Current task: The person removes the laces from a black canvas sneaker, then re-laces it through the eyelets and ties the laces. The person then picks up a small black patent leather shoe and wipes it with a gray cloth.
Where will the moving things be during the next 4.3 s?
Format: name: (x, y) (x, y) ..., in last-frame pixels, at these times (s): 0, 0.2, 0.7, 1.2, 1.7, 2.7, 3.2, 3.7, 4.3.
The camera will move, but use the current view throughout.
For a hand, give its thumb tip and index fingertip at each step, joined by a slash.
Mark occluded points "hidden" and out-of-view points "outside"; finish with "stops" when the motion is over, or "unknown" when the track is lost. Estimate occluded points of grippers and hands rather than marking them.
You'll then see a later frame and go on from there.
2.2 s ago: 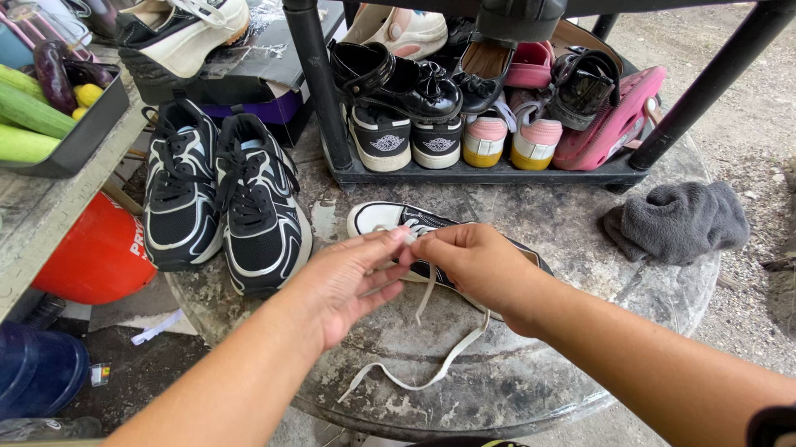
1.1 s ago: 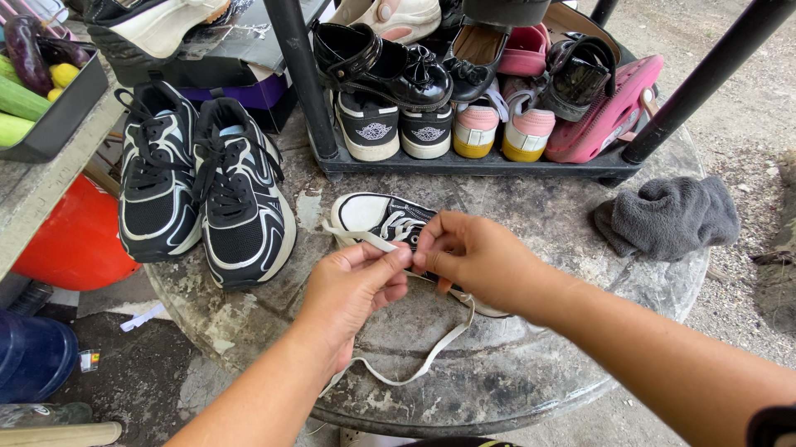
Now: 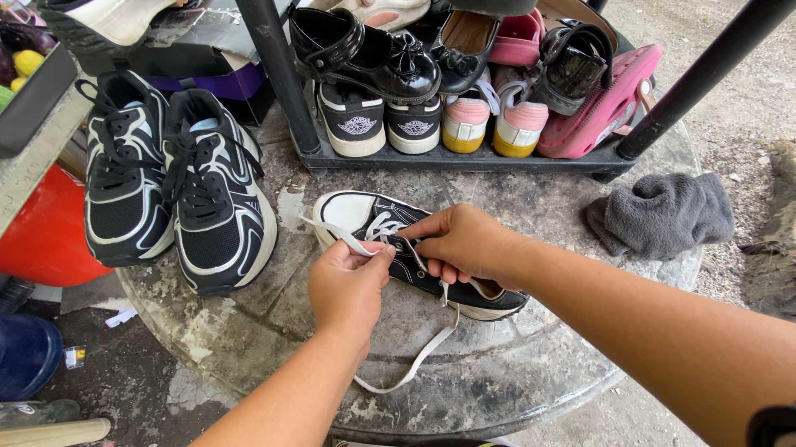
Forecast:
white shoelace: (383, 242) (381, 245) (380, 251) (430, 247) (440, 250) (442, 246) (455, 245) (428, 245) (402, 248)
left hand: (393, 248)/(389, 247) (385, 249)/(378, 251) (392, 260)/(384, 259) (396, 267)/(361, 259) (374, 259)/(339, 241) (404, 267)/(392, 209) (405, 265)/(382, 211) (366, 245)/(372, 215) (394, 240)/(377, 245)
right hand: (422, 250)/(398, 243) (418, 251)/(398, 246) (407, 258)/(402, 261) (539, 228)/(545, 220) (668, 265)/(663, 257) (458, 250)/(468, 246) (544, 255)/(555, 267) (443, 280)/(442, 267) (426, 265)/(420, 260)

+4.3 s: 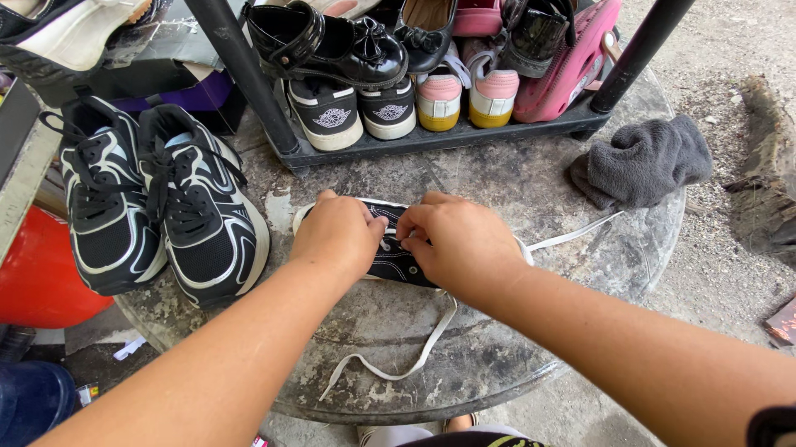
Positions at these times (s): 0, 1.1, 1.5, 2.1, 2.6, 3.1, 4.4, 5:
black canvas sneaker: (400, 243) (391, 261) (388, 262) (394, 262) (402, 260) (399, 258) (393, 262) (381, 267)
white shoelace: (393, 231) (381, 255) (377, 249) (379, 254) (384, 257) (384, 252) (405, 249) (393, 238)
left hand: (384, 225)/(368, 233) (376, 272)/(362, 277) (376, 260)/(369, 263) (381, 265)/(367, 271) (387, 274)/(380, 276) (387, 269)/(381, 268) (355, 293)/(329, 246) (397, 301)/(330, 252)
right hand: (418, 243)/(411, 240) (407, 270)/(399, 269) (387, 247)/(401, 257) (394, 255)/(388, 259) (400, 280)/(396, 263) (425, 249)/(406, 248) (453, 243)/(454, 250) (447, 229)/(441, 243)

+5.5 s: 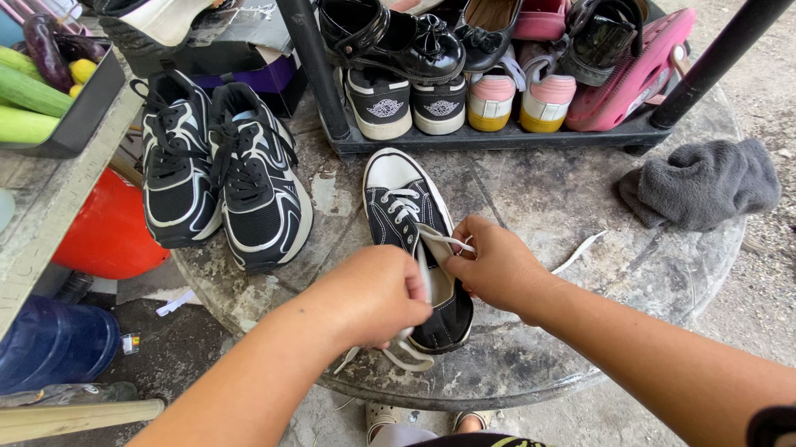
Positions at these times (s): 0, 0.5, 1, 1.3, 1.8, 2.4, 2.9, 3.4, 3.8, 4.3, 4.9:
white shoelace: (425, 236) (414, 224) (412, 226) (412, 225) (414, 220) (399, 219) (399, 219) (408, 239) (436, 222) (432, 238) (403, 227)
left hand: (422, 313)/(413, 318) (409, 263)/(380, 244) (425, 286)/(376, 216) (416, 266)/(373, 218) (405, 261)/(377, 211) (397, 256)/(364, 186) (394, 248)/(363, 208) (398, 244)/(364, 211) (398, 250)/(408, 222) (411, 274)/(399, 257) (376, 215)/(379, 217)
right hand: (441, 262)/(456, 254) (429, 207)/(427, 207) (416, 210)/(416, 211) (414, 215)/(407, 208) (421, 202)/(424, 204) (412, 259)/(410, 204) (429, 261)/(430, 235) (423, 252)/(432, 247) (478, 211)/(483, 229) (492, 264)/(488, 264) (433, 232)/(433, 211)

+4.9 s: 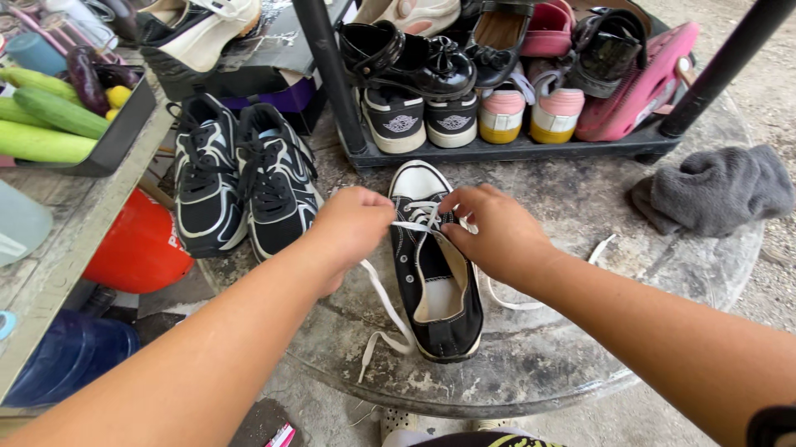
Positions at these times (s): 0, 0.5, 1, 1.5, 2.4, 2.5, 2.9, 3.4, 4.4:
black canvas sneaker: (435, 261) (433, 260) (428, 253) (428, 253) (428, 253) (428, 253) (428, 253) (428, 253) (415, 246)
white shoelace: (418, 226) (402, 240) (441, 221) (450, 232) (448, 239) (449, 240) (437, 238) (429, 233) (449, 189)
left hand: (392, 215)/(395, 217) (264, 302)/(261, 300) (451, 228)/(471, 237) (426, 222)/(432, 228) (424, 227)/(429, 235) (424, 227)/(429, 235) (445, 238)/(445, 244) (451, 247)/(459, 252) (408, 183)/(419, 194)
right hand: (446, 230)/(445, 211) (443, 223)/(449, 219) (469, 204)/(474, 230) (493, 234)/(507, 255) (494, 245)/(510, 269) (495, 245)/(510, 271) (450, 220)/(460, 236) (437, 230)/(444, 236) (509, 187)/(498, 209)

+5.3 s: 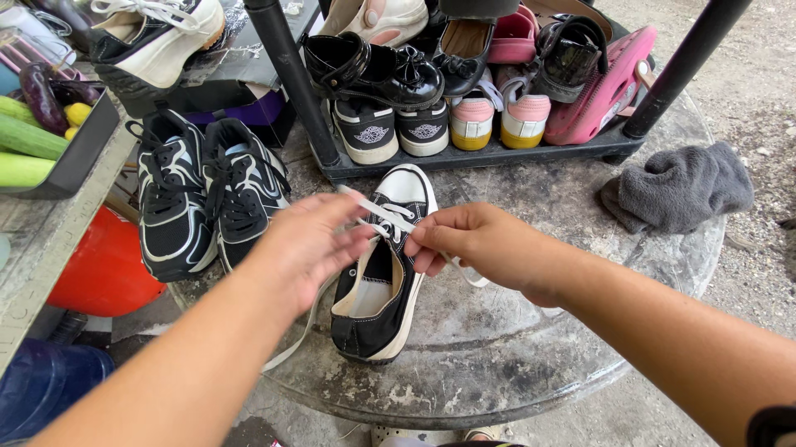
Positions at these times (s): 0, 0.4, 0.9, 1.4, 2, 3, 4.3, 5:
black canvas sneaker: (386, 264) (386, 264) (386, 264) (397, 252) (395, 253) (409, 267) (416, 265) (434, 260)
white shoelace: (396, 222) (389, 209) (397, 220) (405, 215) (400, 219) (447, 240) (402, 245) (433, 243)
left hand: (357, 194)/(360, 202) (388, 203)/(388, 214) (351, 172)/(355, 183) (392, 264)/(391, 248) (399, 262)/(395, 256) (378, 237)/(380, 242) (374, 239)/(375, 232) (421, 224)/(418, 221)
right hand: (425, 233)/(414, 254) (414, 229)/(404, 250) (466, 294)/(463, 300) (428, 239)/(424, 234) (409, 251)/(409, 250) (558, 256)/(562, 254) (447, 249)/(457, 245) (439, 225)/(439, 236)

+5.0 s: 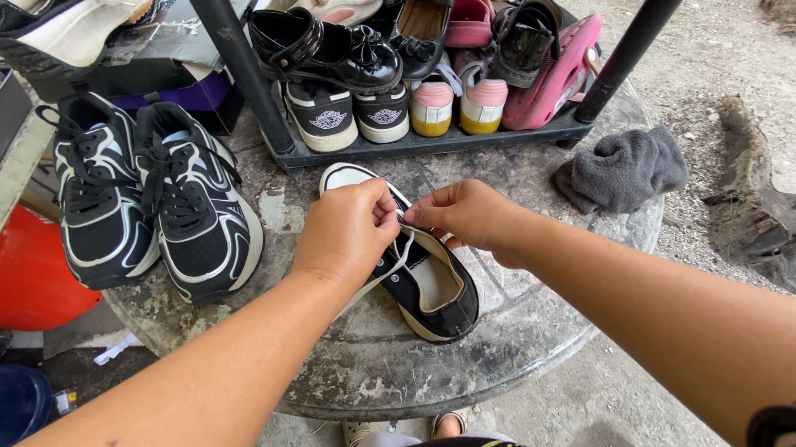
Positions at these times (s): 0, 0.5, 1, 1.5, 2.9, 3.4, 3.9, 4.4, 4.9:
black canvas sneaker: (405, 253) (410, 249) (410, 248) (414, 253) (403, 257) (399, 256) (399, 256) (412, 254) (429, 237)
white shoelace: (404, 236) (408, 222) (404, 224) (409, 226) (400, 238) (393, 250) (380, 240) (369, 237) (423, 206)
left hand: (392, 217)/(388, 213) (397, 221)/(394, 220) (396, 221)/(390, 215) (396, 228)/(390, 226) (394, 259)/(387, 271) (372, 232)/(394, 280) (343, 225)/(356, 242) (283, 259)/(291, 281) (421, 230)/(370, 191)
right hand: (409, 217)/(409, 228) (428, 204)/(427, 211) (407, 206)/(406, 219) (428, 201)/(420, 215) (436, 229)/(425, 211) (411, 314)/(388, 303) (443, 240)/(432, 236) (414, 225)/(418, 223) (453, 134)/(442, 162)

